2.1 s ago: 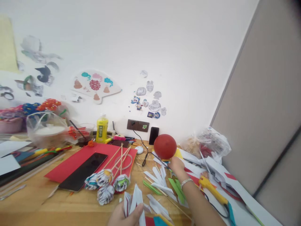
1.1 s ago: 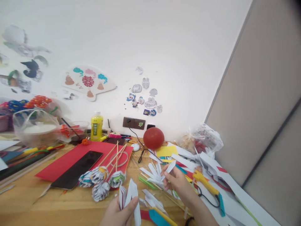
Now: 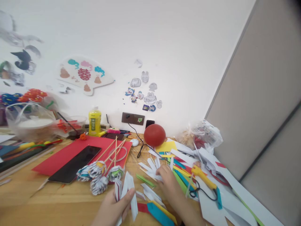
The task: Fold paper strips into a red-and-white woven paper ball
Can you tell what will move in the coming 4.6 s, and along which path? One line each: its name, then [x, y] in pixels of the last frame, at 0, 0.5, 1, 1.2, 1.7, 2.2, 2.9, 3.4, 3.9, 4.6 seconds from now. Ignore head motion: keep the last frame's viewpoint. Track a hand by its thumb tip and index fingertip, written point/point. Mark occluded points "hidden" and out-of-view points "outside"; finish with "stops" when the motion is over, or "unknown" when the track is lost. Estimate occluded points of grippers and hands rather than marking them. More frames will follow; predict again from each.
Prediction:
bundle of folded white paper strips: [127, 193] [127, 194] [125, 193] [126, 192] [126, 193] [122, 191] [133, 202] [137, 204] stops
folded white paper strip: [151, 192] [147, 188] [147, 176] [138, 188] hidden hidden hidden hidden hidden hidden
left hand: [137, 186]/[125, 205] [138, 186]/[128, 200] [136, 188]/[129, 200] [136, 188]/[132, 196] [135, 189]/[127, 205] unknown
right hand: [163, 180]/[156, 178] [154, 189]/[153, 192] [151, 182]/[147, 181] [142, 193]/[138, 191] [138, 199]/[132, 194] [133, 206]/[132, 200] [140, 189]/[141, 188] [142, 187]/[145, 191] [149, 181]/[150, 190] [142, 186]/[142, 192]

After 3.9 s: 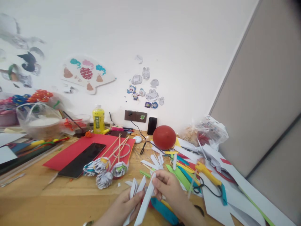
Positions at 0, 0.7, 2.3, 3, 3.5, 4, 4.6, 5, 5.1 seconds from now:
bundle of folded white paper strips: [140, 198] [139, 200] [137, 198] [139, 197] [139, 199] [140, 191] [143, 193] [145, 196] [146, 201]
right hand: [152, 176]/[153, 186] [145, 181]/[145, 187] [144, 187]/[147, 188] [147, 189]/[149, 193] [145, 189]/[144, 181] [141, 189]/[139, 180] [145, 194]/[147, 188] [153, 189]/[156, 184] [155, 188]/[158, 184]

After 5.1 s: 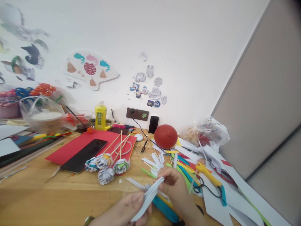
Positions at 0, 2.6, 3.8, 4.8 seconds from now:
bundle of folded white paper strips: [148, 198] [128, 173] [130, 167] [139, 176]
left hand: [146, 193]/[148, 212] [131, 169]/[131, 176] [133, 169]/[134, 178] [140, 177]/[142, 180]
right hand: [158, 186]/[160, 182] [150, 146]/[153, 142] [154, 182]/[151, 191] [146, 188]/[141, 183]

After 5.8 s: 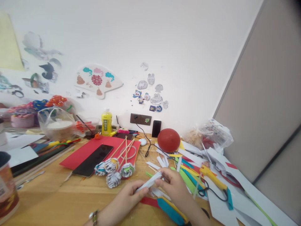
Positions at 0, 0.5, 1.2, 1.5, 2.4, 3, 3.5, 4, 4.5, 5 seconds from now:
bundle of folded white paper strips: [150, 183] [151, 182] [152, 182] [151, 185] [152, 183] [152, 189] [152, 188] [152, 188] [151, 187] [150, 195]
left hand: [150, 187]/[151, 195] [149, 189]/[152, 195] [149, 190]/[155, 189] [150, 193]/[156, 189] [149, 192]/[150, 196] [153, 197]/[156, 199] [151, 196]/[154, 195] [151, 197]/[156, 195] [152, 194]/[153, 192] [152, 189]/[152, 204]
right hand: [157, 181]/[156, 181] [156, 182]/[156, 180] [155, 183]/[154, 175] [156, 182]/[154, 175] [158, 185]/[154, 171] [156, 185]/[156, 179] [157, 184]/[156, 181] [155, 185]/[152, 180] [157, 182]/[152, 171] [159, 182]/[154, 173]

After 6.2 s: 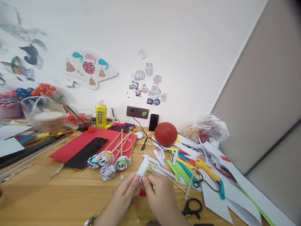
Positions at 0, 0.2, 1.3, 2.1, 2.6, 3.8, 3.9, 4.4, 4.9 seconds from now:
bundle of folded white paper strips: [142, 171] [143, 171] hidden [143, 173] [139, 175] [142, 167] [142, 167] [141, 173] [144, 164]
left hand: [142, 175]/[139, 186] [143, 175]/[140, 186] [138, 180]/[142, 185] [141, 179]/[138, 191] [139, 171]/[137, 189] [136, 174]/[141, 174] [137, 175]/[140, 179] [143, 173]/[136, 190] [138, 178]/[143, 166]
right hand: [145, 176]/[145, 191] [144, 177]/[143, 192] [135, 175]/[129, 175] [141, 184]/[143, 177] [141, 177]/[142, 180] [138, 173]/[140, 177] [139, 173]/[141, 176] [140, 174]/[144, 181] [142, 167]/[144, 173]

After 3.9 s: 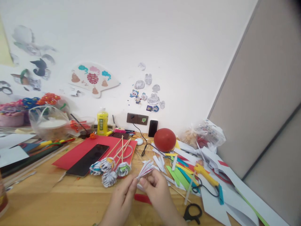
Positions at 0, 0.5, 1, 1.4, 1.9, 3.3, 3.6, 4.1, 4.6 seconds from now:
bundle of folded white paper strips: [143, 172] [142, 178] [145, 170] [142, 170] [143, 176] [142, 185] [144, 182] [143, 185] [147, 176]
left hand: [139, 180]/[141, 184] [144, 178]/[138, 195] [139, 183]/[144, 172] [138, 179]/[142, 180] [144, 180]/[138, 192] [141, 184]/[139, 200] [145, 185]/[143, 197] [143, 187]/[137, 206] [148, 187]/[144, 198]
right hand: [140, 178]/[142, 182] [141, 179]/[145, 186] [143, 172]/[145, 178] [142, 175]/[144, 177] [141, 179]/[147, 185] [147, 186]/[141, 189] [144, 182]/[142, 181] [147, 188]/[142, 191] [142, 181]/[146, 184]

